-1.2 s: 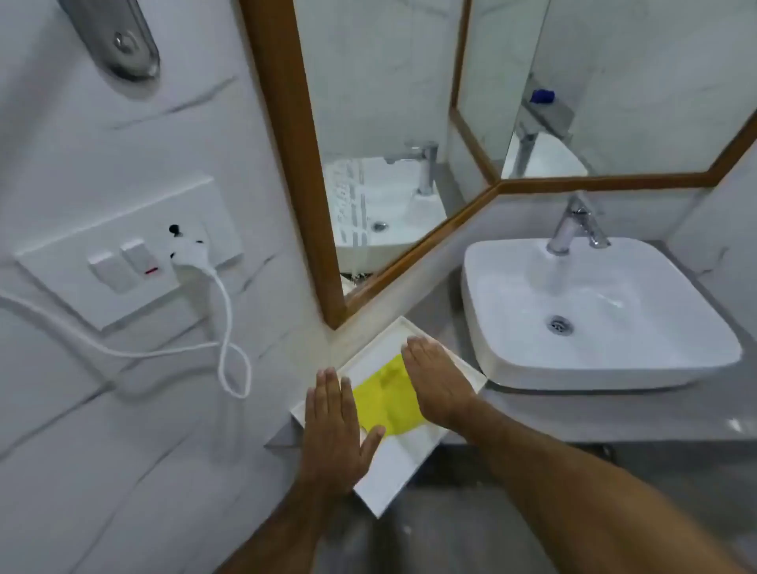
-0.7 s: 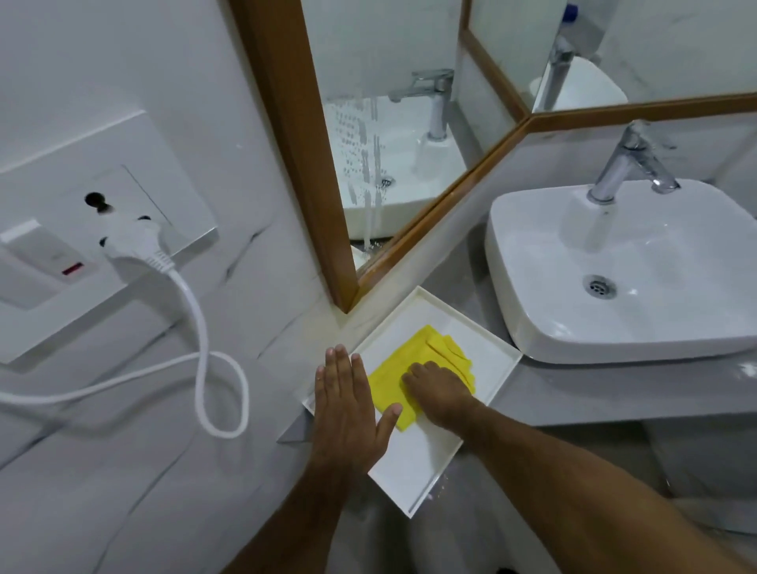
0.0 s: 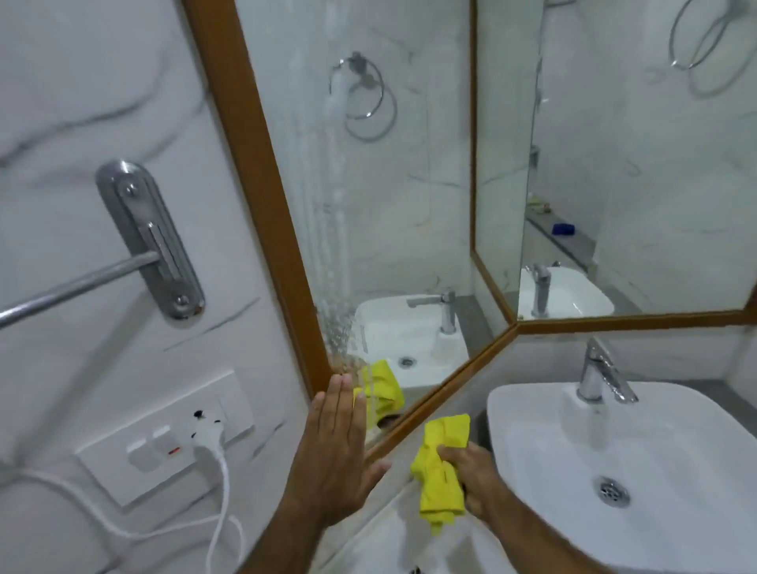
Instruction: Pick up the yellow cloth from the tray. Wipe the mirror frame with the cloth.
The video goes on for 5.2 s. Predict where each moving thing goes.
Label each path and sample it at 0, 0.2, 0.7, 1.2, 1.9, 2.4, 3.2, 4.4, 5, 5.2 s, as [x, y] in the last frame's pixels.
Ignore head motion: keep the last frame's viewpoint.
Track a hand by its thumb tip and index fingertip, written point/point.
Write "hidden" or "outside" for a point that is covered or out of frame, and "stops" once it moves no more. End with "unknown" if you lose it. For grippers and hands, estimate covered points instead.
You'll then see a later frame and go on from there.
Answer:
yellow cloth: [440, 470] [446, 342] outside outside outside outside [326, 111] [354, 248] [360, 297] [370, 346]
left hand: [388, 457]/[358, 398] [380, 339]/[345, 272] outside outside outside [233, 85]/outside [268, 191]/outside [293, 290]/[276, 230] [307, 335]/[292, 283] [312, 348]/[295, 298]
right hand: [439, 461]/[433, 457] [443, 332]/[440, 325] outside outside [262, 44]/outside [252, 27]/outside [282, 156]/[272, 88] [318, 289]/[306, 238] [330, 340]/[314, 294] [350, 381]/[331, 350]

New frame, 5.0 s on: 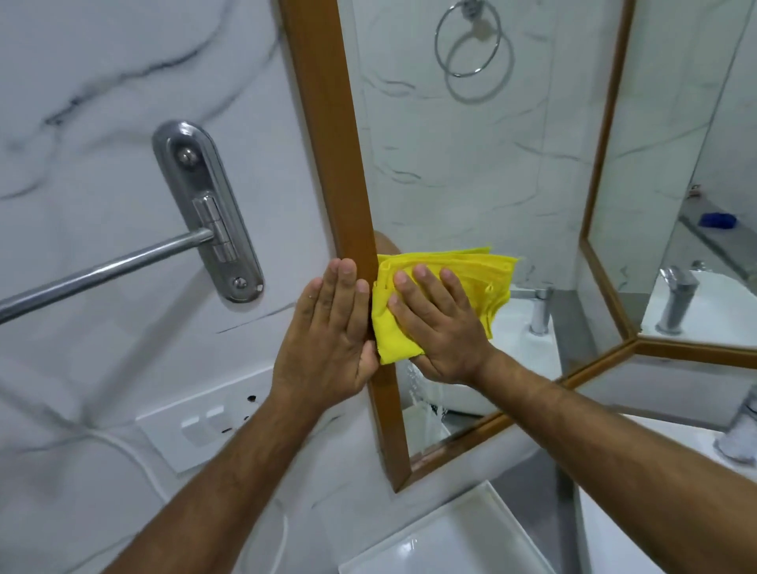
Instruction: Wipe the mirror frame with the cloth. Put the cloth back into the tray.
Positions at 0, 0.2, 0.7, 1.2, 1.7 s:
yellow cloth: [441, 298] [445, 355] [448, 395] [429, 497] outside
left hand: [373, 333]/[361, 272] [377, 347]/[363, 290] [392, 404]/[377, 355] outside/[382, 523] outside
right hand: [399, 341]/[387, 284] [416, 388]/[399, 348] [427, 409]/[405, 389] [458, 506]/[425, 483] outside

